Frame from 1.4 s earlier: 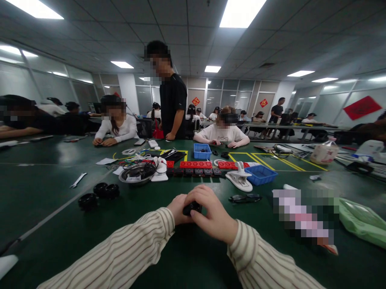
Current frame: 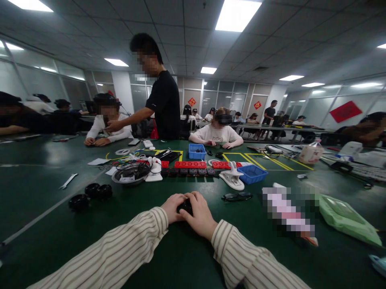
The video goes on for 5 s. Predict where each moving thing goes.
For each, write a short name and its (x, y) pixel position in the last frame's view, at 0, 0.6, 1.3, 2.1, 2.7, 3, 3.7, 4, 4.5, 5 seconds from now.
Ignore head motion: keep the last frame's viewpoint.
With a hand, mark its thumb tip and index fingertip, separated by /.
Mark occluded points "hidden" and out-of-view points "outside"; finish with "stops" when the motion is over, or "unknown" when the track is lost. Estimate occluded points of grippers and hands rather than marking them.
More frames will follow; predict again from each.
right hand: (182, 212)/(184, 197) (184, 216)/(180, 202) (191, 213)/(182, 210) (189, 214)/(181, 212) (185, 208)/(187, 203) (190, 214)/(182, 210) (189, 213)/(184, 208) (186, 213)/(182, 203) (188, 213)/(183, 208) (182, 212)/(186, 201)

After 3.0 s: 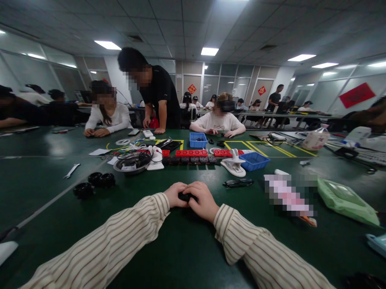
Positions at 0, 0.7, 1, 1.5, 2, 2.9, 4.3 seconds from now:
right hand: (192, 199)/(184, 196) (191, 199)/(186, 194) (188, 199)/(184, 190) (190, 198)/(185, 194) (184, 198)/(188, 188) (185, 196)/(189, 189) (189, 203)/(182, 197)

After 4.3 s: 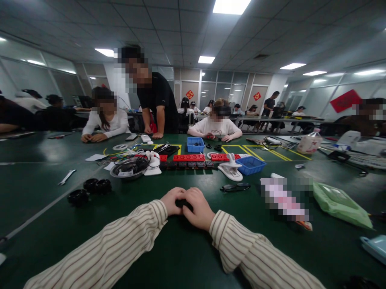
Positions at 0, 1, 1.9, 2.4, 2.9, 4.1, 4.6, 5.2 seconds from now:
right hand: (185, 208)/(178, 203) (182, 204)/(185, 195) (181, 203)/(185, 194) (188, 209)/(180, 205) (180, 204)/(186, 196) (185, 204)/(182, 200) (181, 205)/(184, 193) (184, 206)/(180, 201)

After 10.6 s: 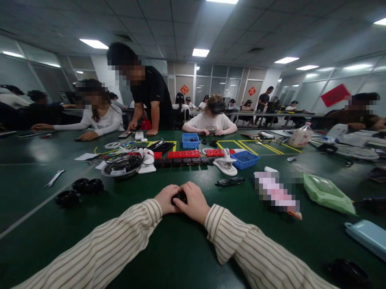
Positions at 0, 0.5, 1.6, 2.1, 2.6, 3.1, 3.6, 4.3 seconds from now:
right hand: (176, 200)/(180, 193) (181, 204)/(173, 199) (177, 203)/(176, 190) (175, 203)/(179, 194) (178, 203)/(177, 193) (176, 202)/(179, 194) (176, 202)/(177, 193) (179, 203)/(178, 197)

